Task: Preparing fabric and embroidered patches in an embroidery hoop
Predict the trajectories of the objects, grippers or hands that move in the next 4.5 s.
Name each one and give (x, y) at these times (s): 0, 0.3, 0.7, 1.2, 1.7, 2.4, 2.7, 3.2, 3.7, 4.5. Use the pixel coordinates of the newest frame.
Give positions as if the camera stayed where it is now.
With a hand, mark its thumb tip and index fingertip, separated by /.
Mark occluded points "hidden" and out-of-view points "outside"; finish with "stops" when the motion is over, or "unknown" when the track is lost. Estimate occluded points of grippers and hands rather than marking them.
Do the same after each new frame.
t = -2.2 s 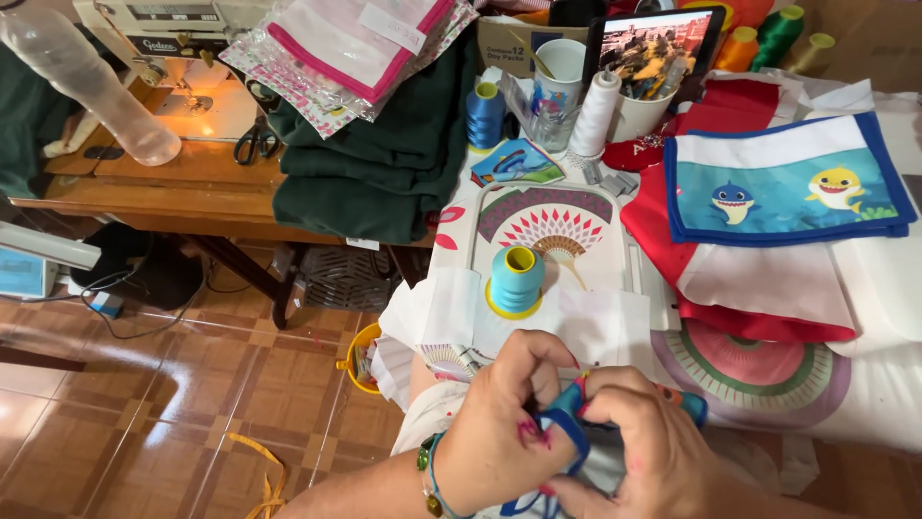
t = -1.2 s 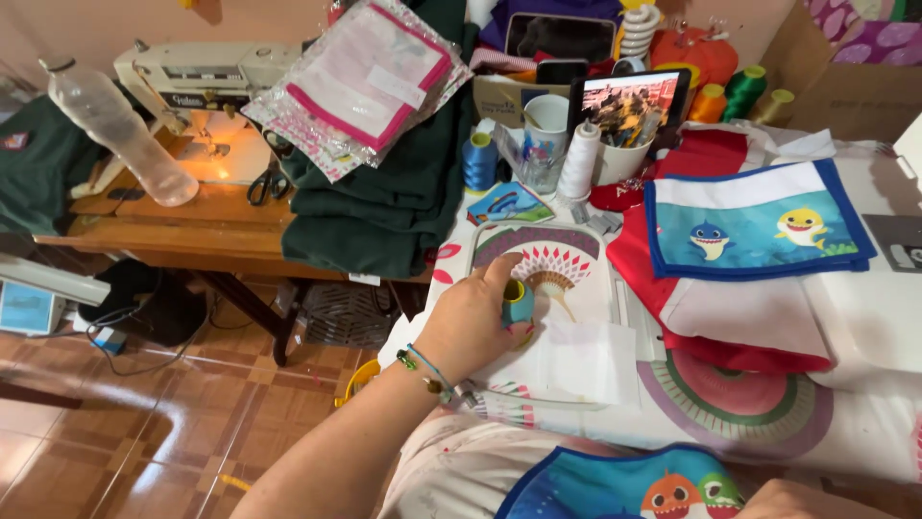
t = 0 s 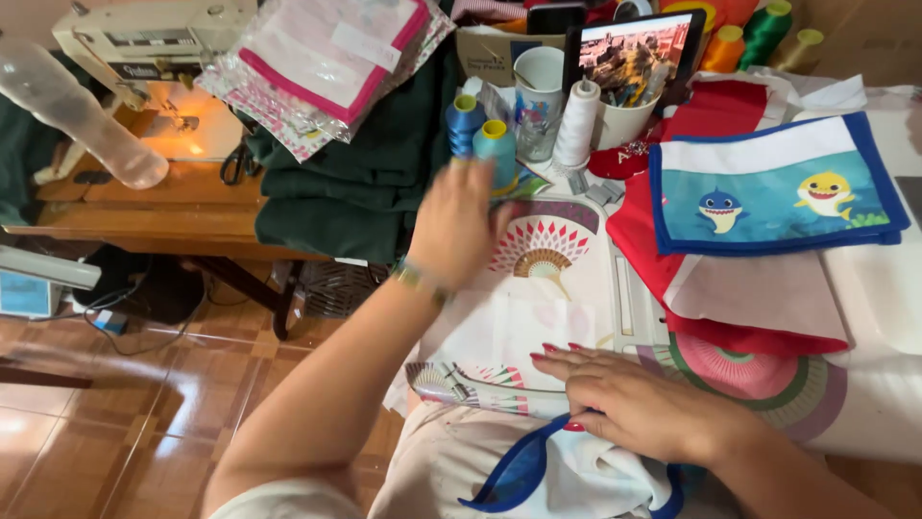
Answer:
blue-trimmed shark family fabric: (576, 469) (574, 483) (599, 491) (595, 490) (607, 489) (527, 346) (481, 315) (517, 316) (524, 321) (527, 321)
white stabilizer strip: (521, 329) (543, 322) (564, 301) (558, 347) (550, 354) hidden hidden hidden hidden hidden
left hand: (509, 217)/(488, 189) (494, 366)/(514, 327) (525, 350)/(521, 350) (587, 414)/(595, 357) (500, 399)/(505, 345) (482, 399)/(482, 378) (476, 395)/(483, 356) (486, 391)/(470, 395) (479, 395)/(478, 352) (481, 394)/(483, 350)
right hand: (579, 424)/(592, 427) (586, 451)/(599, 446) (641, 504)/(653, 498) (623, 480)/(652, 481) (635, 453)/(650, 450) (500, 238)/(504, 251) (573, 385)/(555, 368) (566, 389)/(558, 373) (625, 289)/(617, 271) (580, 235)/(596, 229)

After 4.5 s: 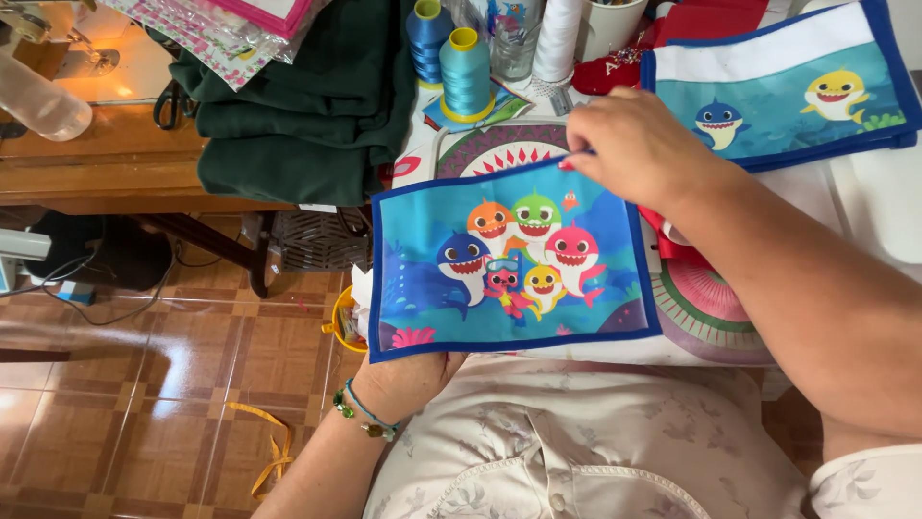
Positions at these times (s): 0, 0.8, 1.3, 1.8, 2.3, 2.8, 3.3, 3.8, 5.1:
blue-trimmed shark family fabric: (511, 259) (519, 252) (532, 247) (523, 247) (528, 249) (529, 248) (529, 247) (530, 238) (529, 238)
left hand: (466, 340)/(466, 294) (470, 343)/(464, 313) (477, 332)/(471, 307) (468, 329)/(472, 299) (462, 338)/(457, 308) (415, 288)/(390, 234) (413, 282)/(408, 245) (416, 271)/(415, 240) (411, 270)/(419, 238)
right hand: (567, 162)/(584, 153) (629, 205)/(608, 182) (634, 212)/(620, 185) (587, 332)/(566, 278) (552, 390)/(537, 291) (557, 390)/(535, 290) (580, 377)/(562, 312) (601, 336)/(586, 309) (604, 337)/(599, 302)

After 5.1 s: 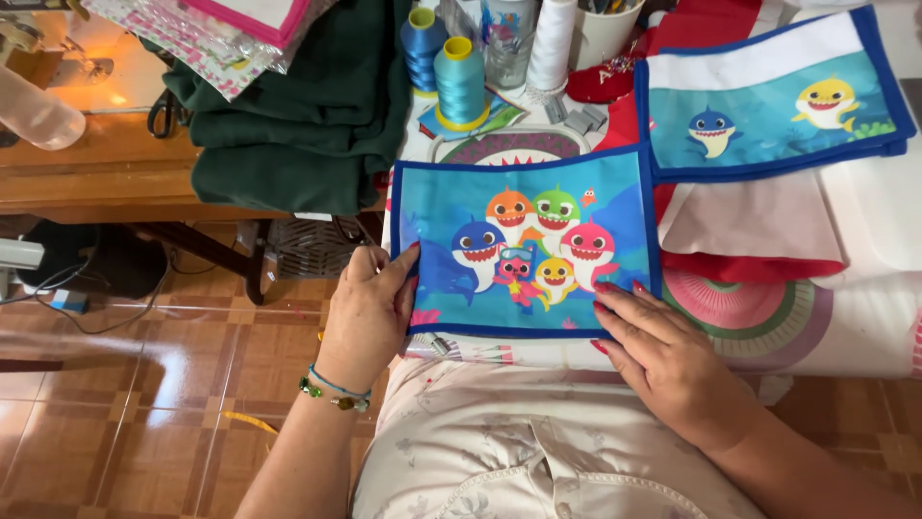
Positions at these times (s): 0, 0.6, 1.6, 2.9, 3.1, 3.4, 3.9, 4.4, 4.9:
grey inner embroidery hoop frame: hidden hidden hidden hidden hidden (547, 214) (511, 235) (511, 228) (514, 228)
left hand: (407, 277)/(414, 245) (453, 268)/(434, 216) (452, 274)/(434, 211) (457, 277)/(438, 217) (458, 275)/(440, 215) (455, 275)/(440, 217) (460, 274)/(434, 207) (462, 275)/(434, 216) (461, 273)/(434, 216)
right hand: (600, 343)/(594, 309) (601, 346)/(596, 311) outside unknown

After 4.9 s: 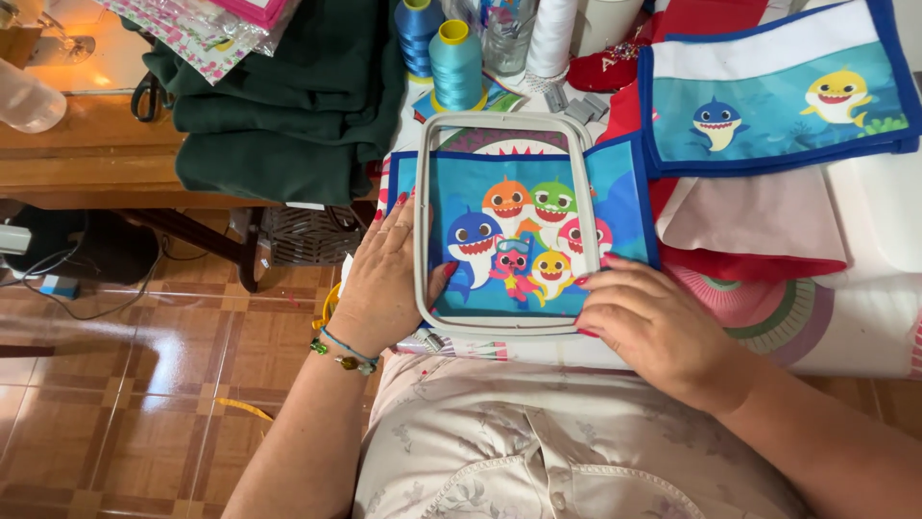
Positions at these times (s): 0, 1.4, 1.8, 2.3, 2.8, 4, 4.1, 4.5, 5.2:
grey inner embroidery hoop frame: (507, 222) (494, 203) (507, 231) (499, 225) (500, 222) (507, 230) stops
left hand: (452, 268)/(425, 208) (449, 250)/(427, 190) (447, 248)/(425, 185) (447, 249)/(426, 192) (450, 254)/(424, 194) (398, 259)/(410, 204) (397, 260)/(410, 204) (423, 252)/(415, 201) (424, 251)/(418, 199)
right hand: (582, 331)/(576, 317) (567, 301)/(555, 277) (534, 344)/(541, 304) (573, 322)/(561, 305) (588, 298)/(580, 295) (594, 319)/(589, 304) (594, 319)/(587, 305) (586, 350)/(588, 307) (590, 360)/(587, 312)

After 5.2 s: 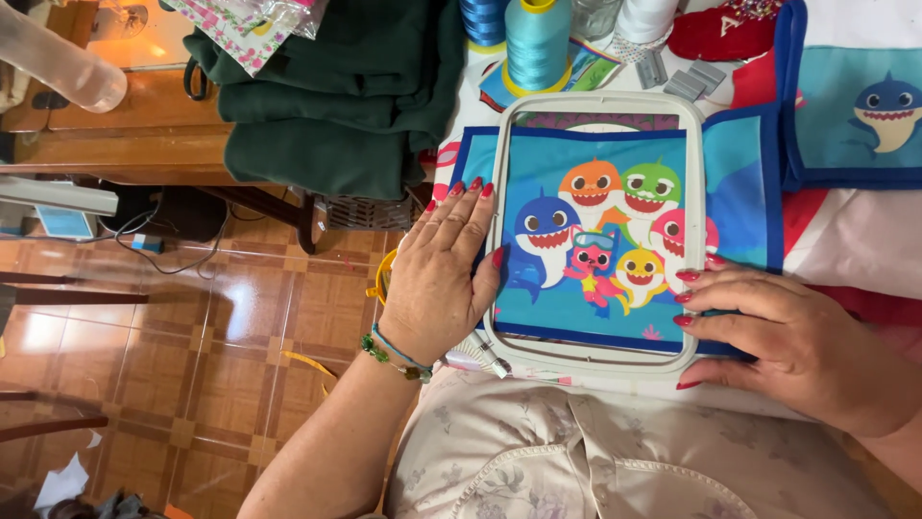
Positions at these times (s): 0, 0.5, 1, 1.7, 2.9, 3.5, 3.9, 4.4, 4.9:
blue-trimmed shark family fabric: (612, 236) (611, 237) (614, 241) (603, 234) (611, 242) (603, 227) (605, 222) stops
grey inner embroidery hoop frame: (595, 234) (601, 236) (602, 236) (598, 232) (603, 242) (593, 224) (593, 219) stops
left hand: (496, 253)/(490, 192) (500, 263)/(497, 197) (516, 206)/(495, 203) (505, 141)/(497, 118) (537, 262)/(512, 188) (522, 387)/(492, 302) (537, 363)/(495, 294) (545, 357)/(499, 301) (530, 369)/(471, 297)
right hand: (685, 384)/(686, 329) (687, 382)/(692, 332) (691, 381)/(691, 333) (687, 382)/(696, 333) (706, 384)/(692, 335) (688, 375)/(712, 347) (679, 376)/(713, 341) (676, 372)/(713, 340) (652, 381)/(690, 342)

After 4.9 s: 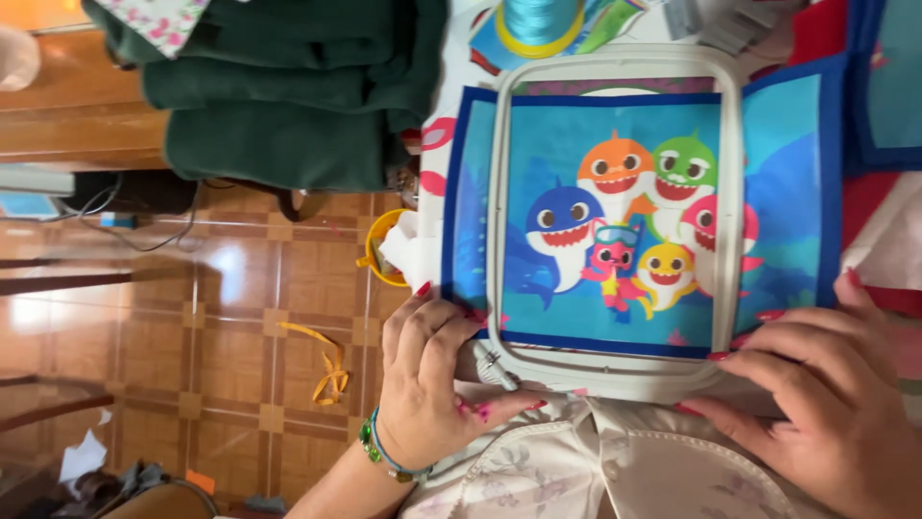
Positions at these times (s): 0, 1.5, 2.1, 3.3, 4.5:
blue-trimmed shark family fabric: (634, 222) (629, 231) (631, 230) (608, 230) (615, 215)
left hand: (548, 409)/(474, 325) (513, 403)/(505, 331) (570, 425)/(550, 317) (534, 261)/(503, 275) (521, 267)/(499, 286)
right hand: (681, 402)/(729, 363) (539, 386)/(506, 348) (666, 409)/(666, 320) (678, 269)/(686, 177) (726, 260)/(734, 203)

